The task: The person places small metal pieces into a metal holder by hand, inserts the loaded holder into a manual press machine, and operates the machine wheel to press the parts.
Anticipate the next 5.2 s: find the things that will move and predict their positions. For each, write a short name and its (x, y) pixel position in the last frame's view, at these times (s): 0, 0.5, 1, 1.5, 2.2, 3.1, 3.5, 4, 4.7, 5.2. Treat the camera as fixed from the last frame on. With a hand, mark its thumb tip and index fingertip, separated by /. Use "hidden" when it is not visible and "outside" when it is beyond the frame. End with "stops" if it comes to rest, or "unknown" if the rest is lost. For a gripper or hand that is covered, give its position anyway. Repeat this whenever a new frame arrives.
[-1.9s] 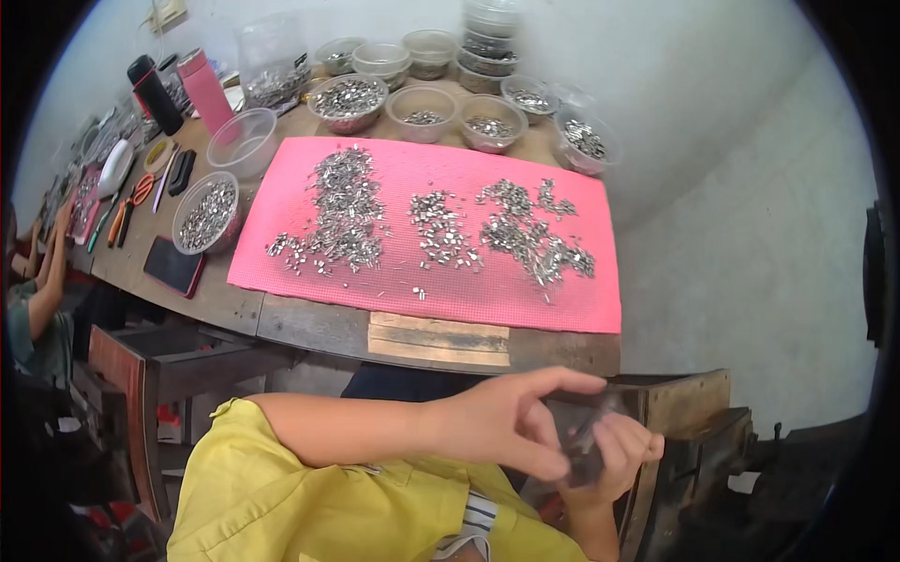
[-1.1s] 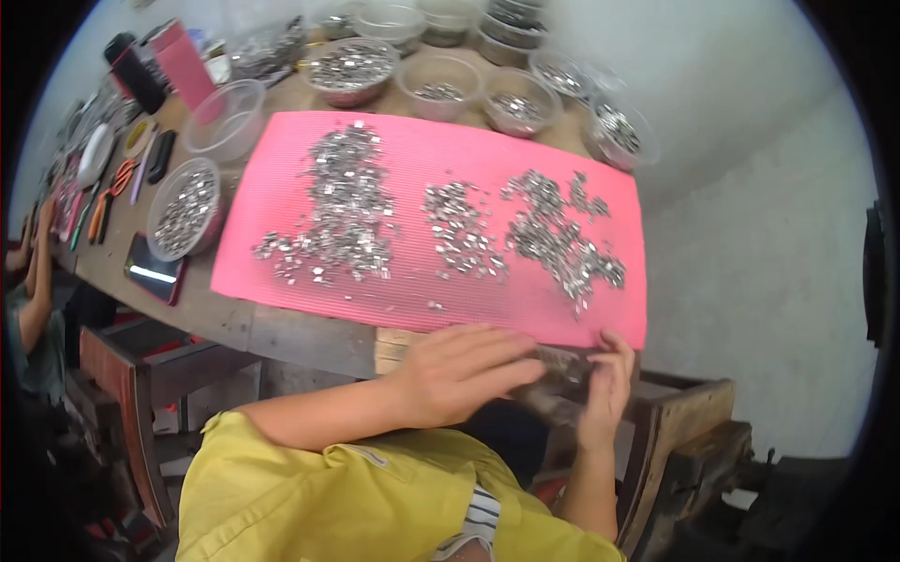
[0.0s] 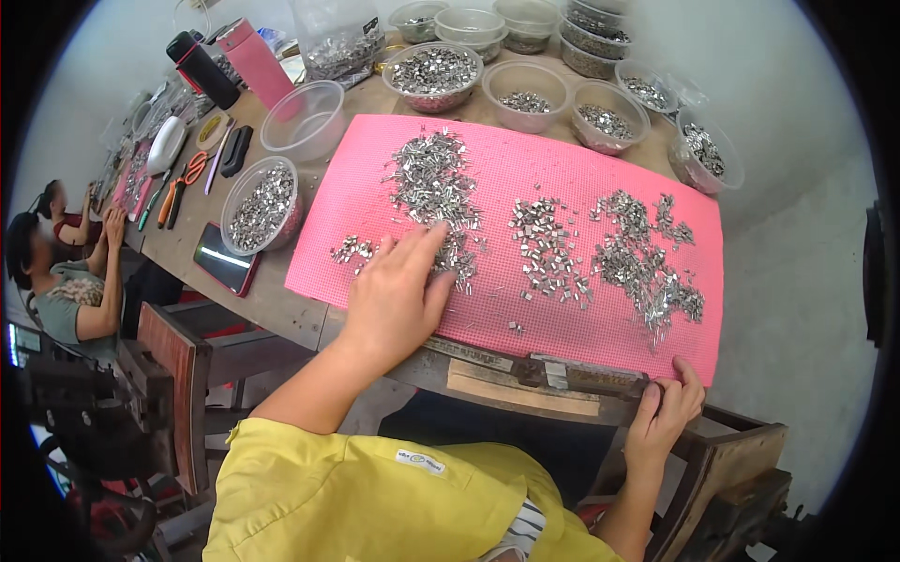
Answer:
pile of small metal links: (433, 197) (443, 210) (448, 235) (444, 228) (436, 228) (431, 266) (427, 229) (439, 239) (431, 231) (431, 231)
left hand: (447, 275)/(443, 224) (440, 151)/(443, 128) (452, 183)/(469, 172) (439, 175)/(460, 159) (442, 149)/(467, 154) (470, 243)/(472, 233) (391, 155)/(398, 143) (458, 190)/(436, 147) (554, 365)/(572, 316) (611, 391)/(623, 372)
right hand: (650, 388)/(657, 386) (651, 387)/(658, 388) (649, 387)/(655, 389) (650, 387)/(656, 389) (648, 389)/(653, 389) (644, 389)/(650, 388) (645, 389)/(652, 388) (647, 390)/(656, 384) (626, 394)/(631, 384) (639, 388)/(644, 373)

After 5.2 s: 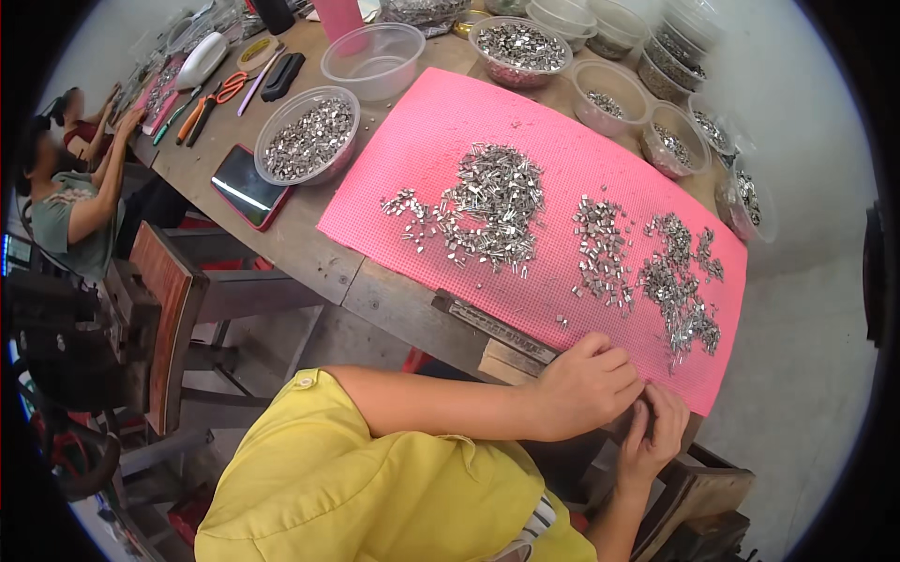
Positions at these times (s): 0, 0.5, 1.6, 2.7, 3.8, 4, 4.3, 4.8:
silver watch band segment: hidden (648, 412) (618, 383) (738, 258) hidden hidden hidden hidden
small silver metal link: hidden hidden hidden hidden hidden hidden (720, 324) (699, 379)
left hand: (618, 401)/(634, 384) (631, 408)/(647, 398) (580, 357)/(612, 335) (558, 344)/(588, 302) (586, 261)/(602, 238) (593, 240)/(601, 221) (604, 219)/(604, 206) (605, 196)/(590, 187)
right hand: (641, 403)/(650, 389) (643, 421)/(651, 413) (640, 401)/(652, 384) (762, 271)/(762, 260) (704, 276)/(705, 272) (707, 279)/(712, 282) (719, 328)/(724, 323) (700, 380)/(707, 372)

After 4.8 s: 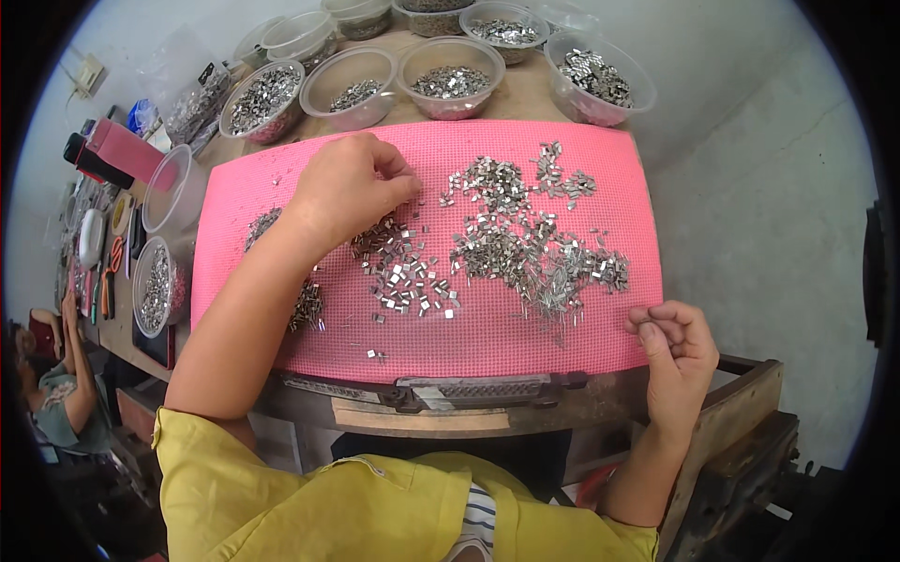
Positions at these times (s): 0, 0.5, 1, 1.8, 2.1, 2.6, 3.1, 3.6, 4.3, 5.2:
small silver metal link: (641, 323) (622, 343) (602, 363) (525, 385) hidden hidden hidden hidden hidden hidden
small silver metal link: hidden hidden (472, 322) (517, 389) hidden hidden hidden hidden hidden hidden
left hand: (412, 185)/(399, 183) (408, 203)/(395, 196) (458, 322)/(460, 318) (495, 396)/(506, 385) (497, 404)/(515, 386) (478, 355)/(491, 330) (442, 195)/(425, 192) (434, 208)/(427, 198) (420, 206)/(414, 194) (428, 221)/(424, 206)
right hand: (643, 325)/(648, 311) (624, 346)/(628, 333) (608, 364)/(604, 351) (529, 391)/(535, 383) (532, 391)/(537, 381) (551, 389)/(552, 377) (513, 258)/(514, 254) (487, 192)/(488, 189) (481, 189)/(475, 186) (490, 223)/(484, 221)

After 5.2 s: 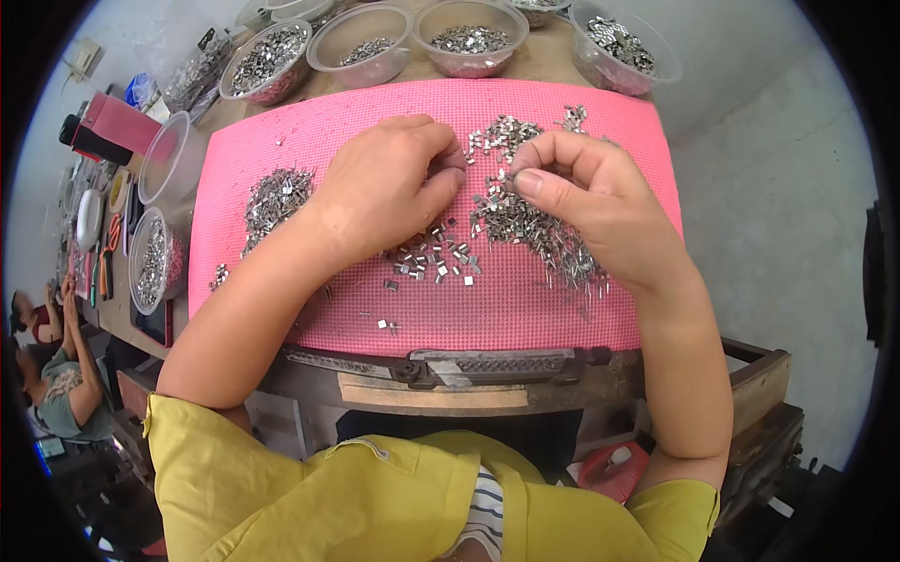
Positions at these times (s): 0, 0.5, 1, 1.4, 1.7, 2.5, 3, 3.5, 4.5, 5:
small silver metal link: (510, 177) (551, 359) hidden hidden hidden hidden hidden hidden hidden hidden
left hand: (445, 181)/(440, 165) (470, 361)/(478, 353) (504, 364)/(512, 352) (448, 376)/(474, 346) (336, 370)/(310, 359) (245, 324)/(236, 307) (260, 308)/(258, 293) (249, 312)/(248, 298) (252, 293)/(249, 285) (259, 295)/(252, 284)
right hand: (516, 181)/(508, 179) (560, 360)/(564, 349) (538, 365)/(542, 351) (549, 379)/(557, 365) (553, 380)/(566, 361) (536, 360)/(534, 345) (325, 335)/(310, 327) (318, 324)/(304, 318) (307, 317)/(294, 308) (308, 303)/(301, 298)

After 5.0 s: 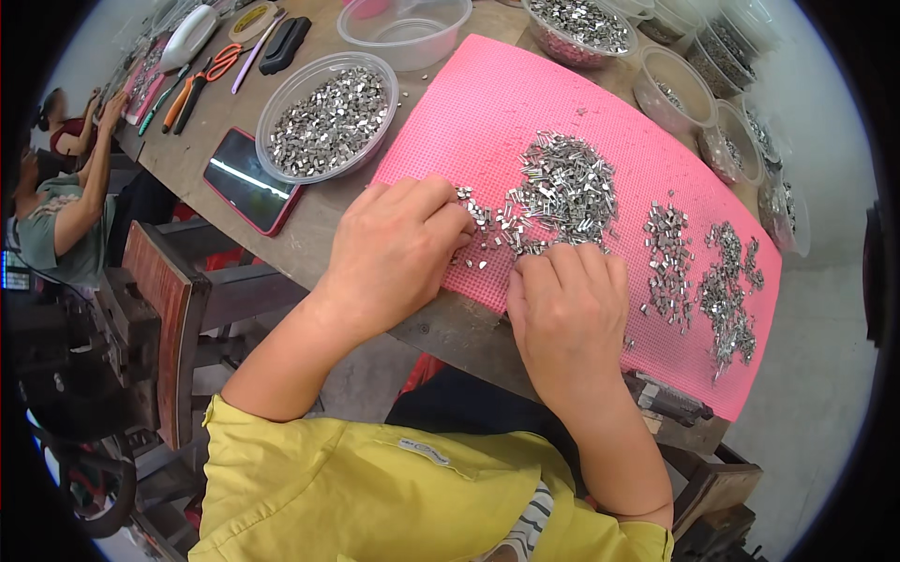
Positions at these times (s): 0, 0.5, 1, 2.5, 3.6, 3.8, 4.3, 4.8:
left hand: (451, 240)/(458, 227) (438, 239)/(439, 229) (439, 242)/(438, 230) (619, 392)/(639, 384) (611, 387)/(637, 382) (626, 400)/(652, 393) (439, 247)/(444, 225) (431, 204)/(456, 191)
right hand: (523, 282)/(526, 275) (485, 286)/(485, 275) (475, 266)/(482, 271) (640, 406)/(654, 388) (644, 396)/(661, 390) (654, 399)/(668, 393) (653, 394)/(663, 382) (557, 326)/(549, 298)

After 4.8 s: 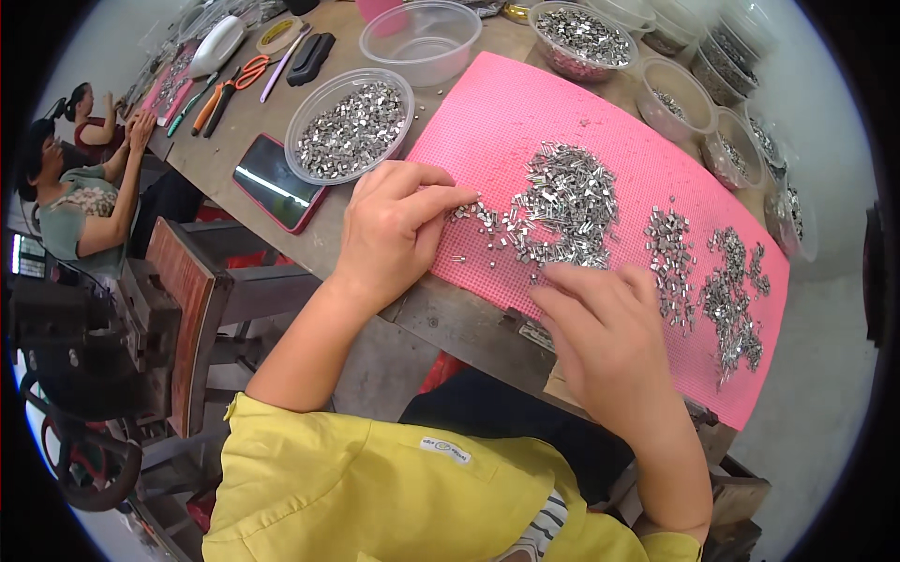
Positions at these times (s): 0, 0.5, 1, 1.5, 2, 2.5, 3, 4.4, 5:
left hand: (442, 207)/(465, 195) (435, 216)/(459, 203) (452, 232)/(478, 219) (461, 231)/(480, 215) (465, 233)/(478, 217) (477, 221)/(476, 208) (449, 245)/(458, 231) (450, 272)/(448, 263) (484, 274)/(487, 273)
right hand: (557, 322)/(549, 293) (518, 302)/(488, 275) (528, 262)/(524, 247) (518, 250)/(514, 237) (516, 243)/(515, 230) (548, 252)/(553, 247) (573, 309)/(572, 292) (591, 344)/(590, 336) (675, 353)/(679, 354)

